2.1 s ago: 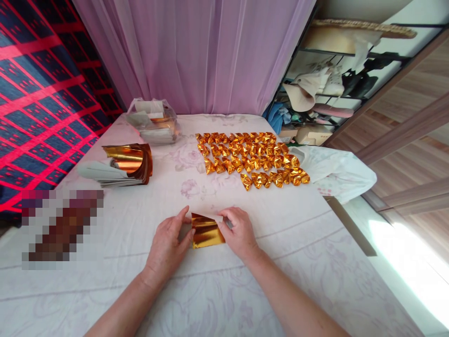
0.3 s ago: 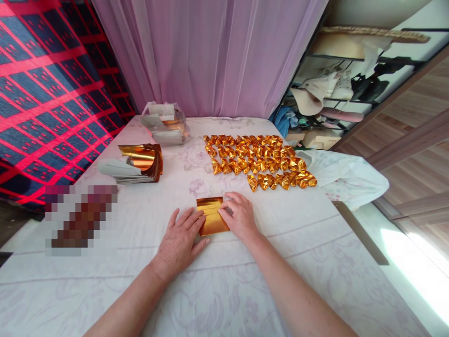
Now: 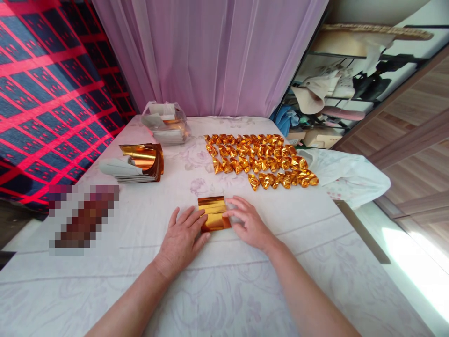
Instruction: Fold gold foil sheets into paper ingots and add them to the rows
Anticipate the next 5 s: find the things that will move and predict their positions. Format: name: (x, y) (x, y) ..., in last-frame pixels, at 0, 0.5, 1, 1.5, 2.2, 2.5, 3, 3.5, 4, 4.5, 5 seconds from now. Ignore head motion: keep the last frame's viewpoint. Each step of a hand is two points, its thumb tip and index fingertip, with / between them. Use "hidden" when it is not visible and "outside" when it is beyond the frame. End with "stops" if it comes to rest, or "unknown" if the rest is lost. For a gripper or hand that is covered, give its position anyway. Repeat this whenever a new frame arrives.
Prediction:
left hand: (207, 233)/(207, 218) (206, 230)/(208, 218) (205, 232)/(207, 209) (226, 256)/(224, 226) stops
right hand: (237, 223)/(222, 217) (228, 215)/(226, 217) (228, 216)/(228, 222) (228, 215)/(228, 222) (228, 215)/(229, 221) (227, 215)/(230, 220) (227, 214)/(229, 220) (227, 214)/(229, 220) (227, 214)/(229, 220) (226, 216)/(225, 216) (229, 218)/(225, 217)

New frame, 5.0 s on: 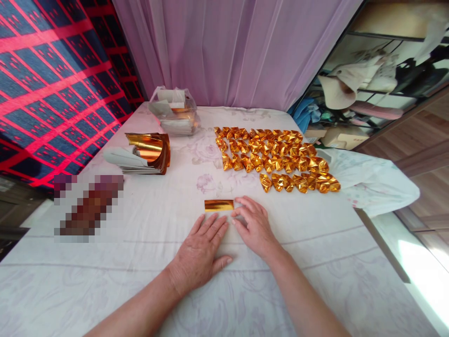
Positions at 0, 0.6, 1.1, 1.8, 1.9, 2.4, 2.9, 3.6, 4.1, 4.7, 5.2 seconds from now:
left hand: (231, 260)/(230, 225) (233, 258)/(229, 224) (216, 256)/(215, 227) (203, 253)/(205, 227) (205, 250)/(204, 225) (219, 251)/(219, 224) (210, 244)/(213, 227) (204, 232)/(206, 212) (203, 232)/(205, 218) (202, 230)/(207, 217) (199, 228)/(208, 212)
right hand: (236, 219)/(232, 217) (232, 217)/(232, 218) (231, 218)/(231, 218) (232, 218)/(231, 218) (231, 218)/(231, 218) (223, 219)/(232, 219) (236, 219)/(231, 211) (236, 219)/(229, 208) (236, 219)/(229, 213) (241, 229)/(231, 229) (248, 223)/(234, 224)

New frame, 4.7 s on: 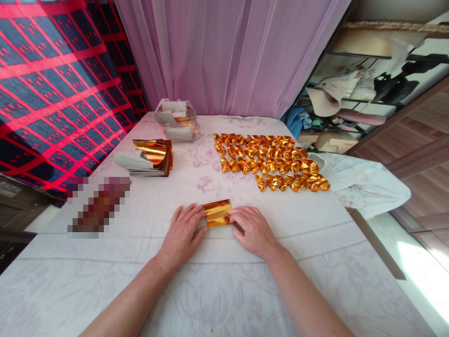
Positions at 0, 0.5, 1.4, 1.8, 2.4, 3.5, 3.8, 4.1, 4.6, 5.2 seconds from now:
gold foil sheet with grey backing: (217, 213) (222, 215) (221, 214) (220, 212) (217, 214) (214, 238) (218, 235) (217, 234) (231, 226) (232, 225)
left hand: (203, 227)/(207, 215) (200, 225)/(208, 210) (204, 226)/(210, 218) (204, 227)/(210, 217) (203, 223)/(207, 220) (202, 220)/(203, 215) (207, 228)/(207, 213) (205, 224)/(212, 200) (225, 208)/(248, 192) (230, 209)/(244, 193)
right hand: (239, 225)/(230, 225) (246, 220)/(233, 221) (246, 221)/(232, 219) (241, 218)/(232, 217) (237, 217)/(233, 214) (224, 228)/(223, 211) (228, 222)/(228, 219) (229, 221)/(228, 215) (237, 213)/(236, 216) (239, 209)/(237, 211)

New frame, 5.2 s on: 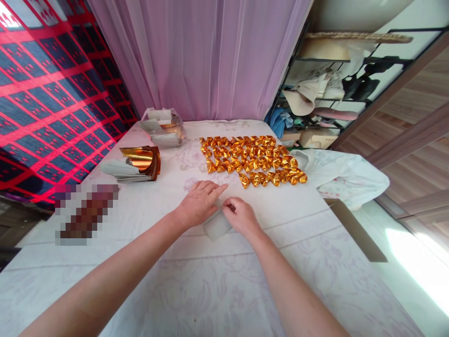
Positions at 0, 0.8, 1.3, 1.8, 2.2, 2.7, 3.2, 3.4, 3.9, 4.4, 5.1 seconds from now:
gold foil sheet with grey backing: (217, 223) (217, 220) (214, 215) (212, 216) (213, 217) (213, 214) stops
left hand: (215, 208)/(226, 191) (218, 236)/(219, 216) (215, 235)/(217, 216) (206, 231)/(210, 224) (203, 233)/(207, 228) (206, 227)/(208, 223) (210, 238)/(222, 227) (219, 244)/(226, 232) (223, 251)/(225, 229) (220, 253)/(225, 232) (218, 250)/(220, 224)
right hand: (224, 207)/(222, 209) (233, 217)/(221, 209) (225, 226)/(220, 221) (218, 235)/(222, 227) (221, 233)/(221, 226) (225, 222)/(223, 225) (225, 218)/(223, 222) (225, 219)/(224, 222) (227, 217)/(228, 222) stops

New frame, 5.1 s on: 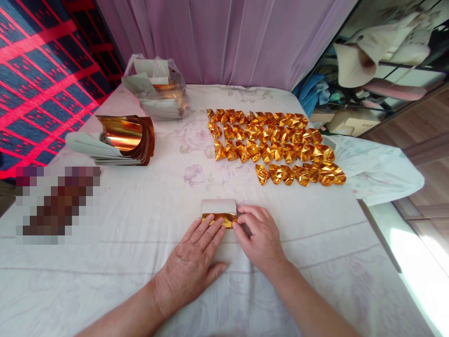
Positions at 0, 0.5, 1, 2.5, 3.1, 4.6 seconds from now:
right hand: (238, 220)/(236, 224) (238, 220)/(237, 223) (237, 219)/(236, 221) (236, 220)/(232, 214) (237, 220)/(231, 213) (235, 213)/(227, 210)

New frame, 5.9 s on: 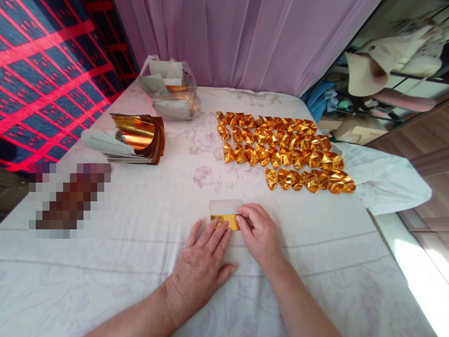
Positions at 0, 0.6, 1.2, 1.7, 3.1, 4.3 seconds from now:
left hand: (236, 264)/(232, 231) (235, 264)/(231, 230) (236, 263)/(230, 229) (236, 263)/(234, 230) (212, 247)/(214, 236) (216, 237)/(220, 221)
right hand: (243, 216)/(236, 213) (241, 214)/(236, 214) (239, 222)/(237, 218) (243, 224)/(240, 223) stops

